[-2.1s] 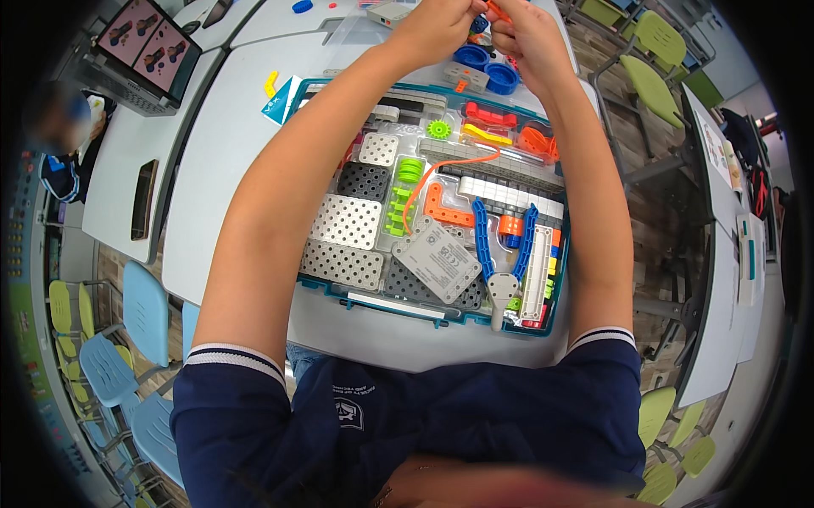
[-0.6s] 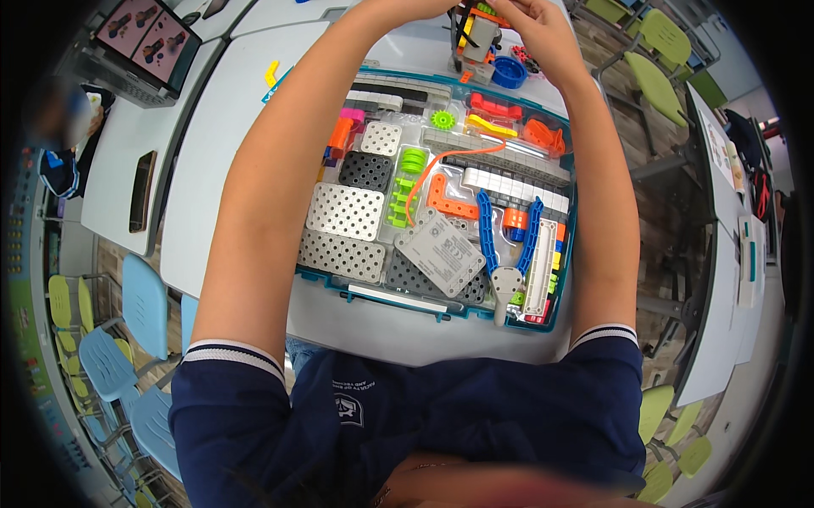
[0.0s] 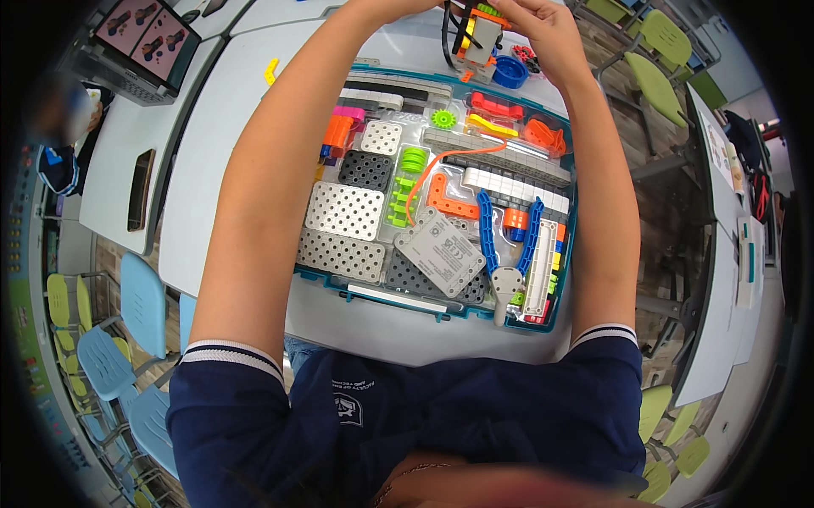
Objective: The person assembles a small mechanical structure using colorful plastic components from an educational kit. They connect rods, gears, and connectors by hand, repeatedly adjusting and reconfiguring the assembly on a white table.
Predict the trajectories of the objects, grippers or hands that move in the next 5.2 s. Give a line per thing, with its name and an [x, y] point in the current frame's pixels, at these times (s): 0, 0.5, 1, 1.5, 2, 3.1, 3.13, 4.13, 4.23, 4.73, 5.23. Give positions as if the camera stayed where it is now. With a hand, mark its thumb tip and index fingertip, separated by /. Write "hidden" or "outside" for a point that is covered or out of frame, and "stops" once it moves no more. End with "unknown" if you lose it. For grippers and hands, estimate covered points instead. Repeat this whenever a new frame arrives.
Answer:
motor assembly with black beam, orange plates, green gears and cable: [477, 33] [479, 36] [420, 20] [446, 26] [465, 34] [482, 18] [482, 18] [475, 11] [474, 11] [476, 7] [498, 8]
left hand: outside outside outside outside outside [469, 38]/[478, 5] [468, 37]/[477, 4] [470, 38]/[475, 3] [471, 38]/[476, 3] [463, 22]/outside [467, 8]/outside
right hand: outside/[479, 0] outside/[485, 6] [499, 21]/[504, 27] [471, 11]/[472, 15] [465, 5]/[466, 13] [480, 19]/outside [479, 17]/outside [486, 21]/outside [486, 20]/outside [484, 3]/outside [504, 5]/outside

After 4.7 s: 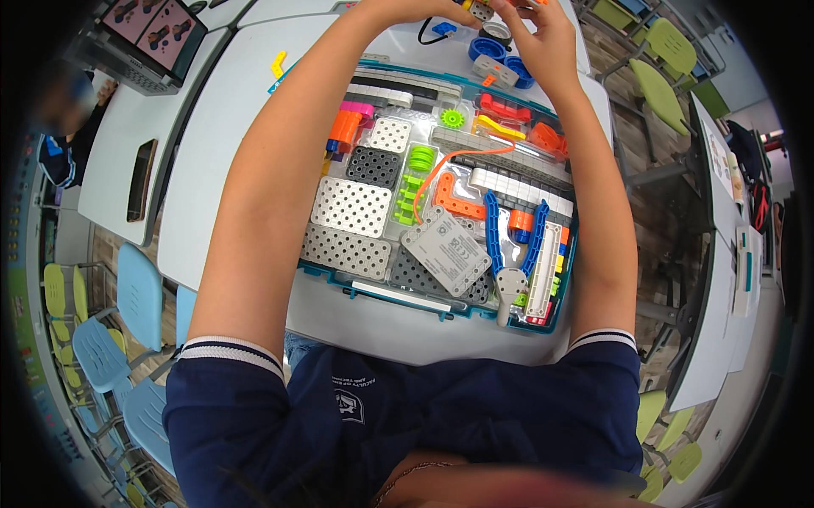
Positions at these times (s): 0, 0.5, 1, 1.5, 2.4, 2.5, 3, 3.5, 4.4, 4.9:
motor assembly with black beam, orange plates, green gears and cable: [486, 9] [508, 11] [506, 18] [485, 7] outside outside outside outside outside outside
blue-handled gray pliers tool: [513, 257] [513, 257] [513, 257] [513, 257] [624, 105] [606, 26] outside outside outside outside
left hand: [472, 23]/outside [477, 9]/outside [475, 4]/outside outside outside outside [479, 4]/outside [481, 7]/outside outside outside
right hand: [494, 5]/outside [514, 8]/outside [506, 2]/outside [492, 34]/[501, 36] [607, 124]/[616, 109] [599, 35]/[603, 29] outside outside outside outside

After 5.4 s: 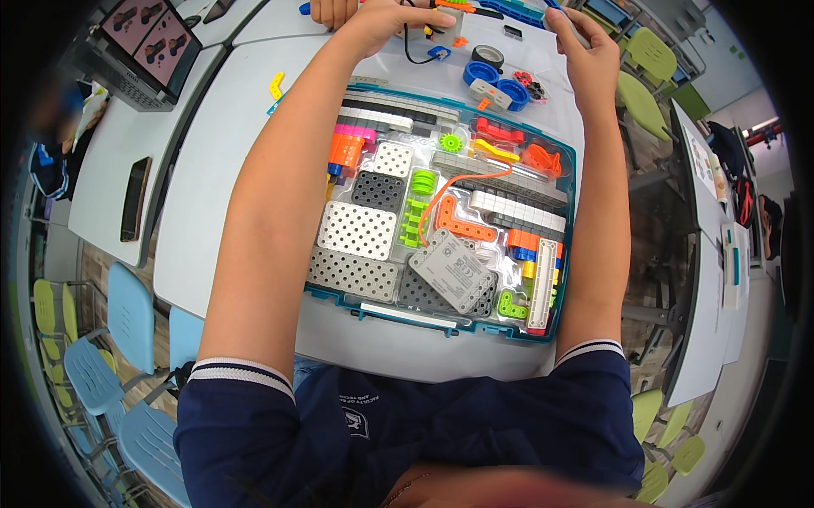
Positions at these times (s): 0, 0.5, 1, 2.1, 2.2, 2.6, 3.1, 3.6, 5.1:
motor assembly with black beam, orange plates, green gears and cable: [439, 11] [454, 23] [445, 24] [445, 18] [444, 19] [438, 24] [450, 32] [442, 31] [451, 29]
left hand: [449, 19]/[451, 7] [438, 8]/[453, 2] [431, 9]/[455, 4] [425, 12]/outside [423, 14]/outside [422, 16]/outside [446, 11]/[462, 9] [453, 0]/[462, 10] outside
right hand: [548, 14]/[548, 14] [558, 13]/[552, 12] [560, 15]/[553, 11] [545, 19]/[532, 18] [544, 20]/[531, 18] [558, 19]/[547, 17] [557, 12]/[558, 11] [545, 14]/[549, 15] [543, 9]/[548, 7]

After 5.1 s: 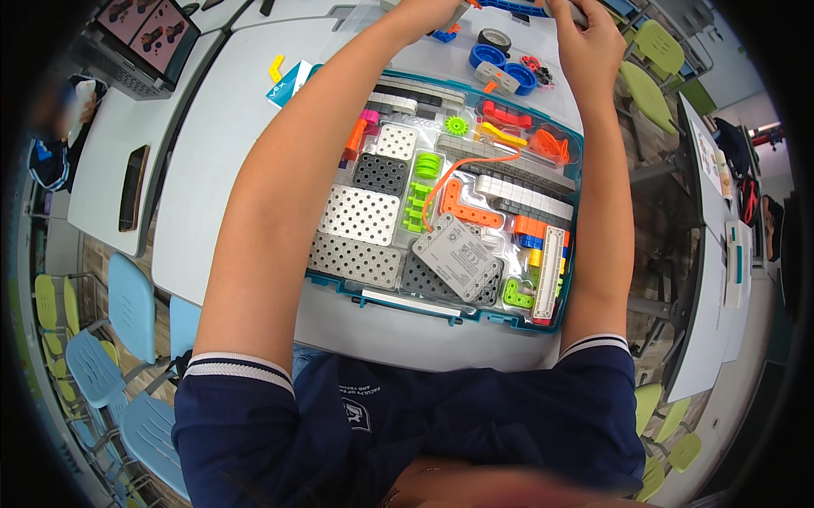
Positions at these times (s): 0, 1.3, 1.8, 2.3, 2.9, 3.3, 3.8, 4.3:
motor assembly with black beam, orange plates, green gears and cable: [457, 11] [457, 2] [442, 4] [446, 12] [450, 11] [456, 14] [460, 3] outside
blue-handled gray pliers tool: [534, 8] [532, 10] [530, 8] [526, 9] [531, 8] [530, 9] [520, 3] [512, 16]
left hand: outside outside outside outside outside outside outside [464, 1]/outside
right hand: outside [543, 3]/[549, 2] [550, 9]/[552, 11] [544, 8]/[549, 5] [546, 5]/[552, 5] [546, 7]/[556, 6] [523, 7]/[533, 1] [493, 22]/[508, 35]

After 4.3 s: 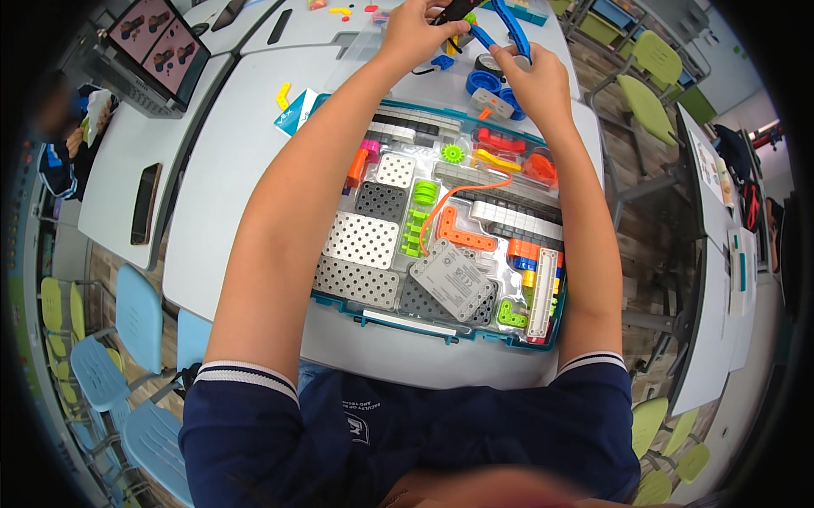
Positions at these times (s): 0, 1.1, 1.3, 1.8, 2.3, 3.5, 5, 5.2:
motor assembly with black beam, orange plates, green gears and cable: [455, 18] [462, 3] outside [435, 44] [429, 52] [438, 51] [463, 55] [463, 53]
blue-handled gray pliers tool: [506, 41] [511, 40] [513, 38] [517, 37] [512, 40] [540, 42] [502, 43] [501, 42]
left hand: [461, 27]/[456, 3] [476, 14]/[454, 2] [481, 16]/outside [448, 15]/[430, 13] [440, 27]/[427, 19] [443, 36]/[459, 11] outside/[483, 3] outside/[479, 4]
right hand: [488, 48]/[504, 59] [495, 45]/[507, 52] [498, 45]/[509, 51] [501, 43]/[510, 52] [495, 48]/[506, 60] [520, 32]/[524, 41] [481, 45]/[508, 54] [481, 46]/[508, 55]

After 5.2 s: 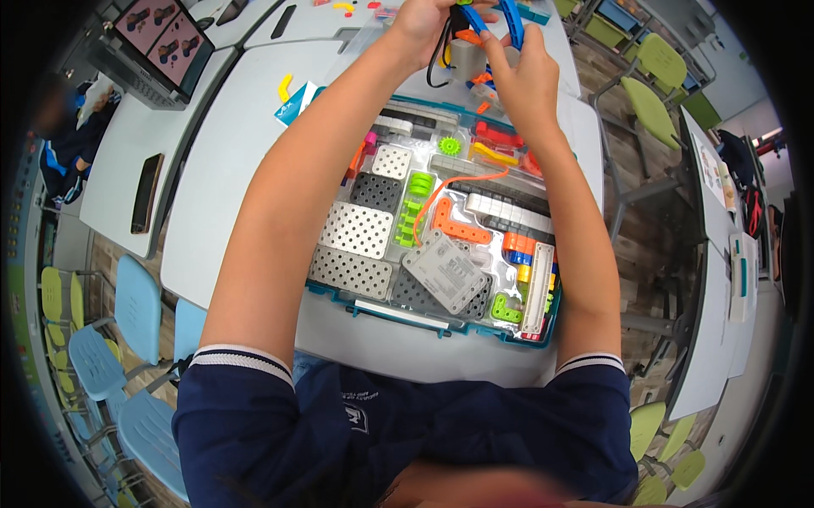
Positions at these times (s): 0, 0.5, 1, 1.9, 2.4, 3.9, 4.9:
motor assembly with black beam, orange plates, green gears and cable: [463, 44] [454, 24] [499, 28] [487, 26] [471, 40] [460, 37] [457, 39]
blue-handled gray pliers tool: [500, 33] [557, 36] [568, 46] [561, 48] [579, 34] [528, 41] [520, 46]
left hand: outside outside [526, 20]/outside [506, 23]/outside [493, 10]/outside outside outside
right hand: [480, 36]/[507, 46] [522, 17]/[531, 16] [541, 19]/[532, 25] [532, 21]/[526, 35] [564, 18]/[553, 13] [511, 16]/[494, 35] [499, 27]/[486, 45]

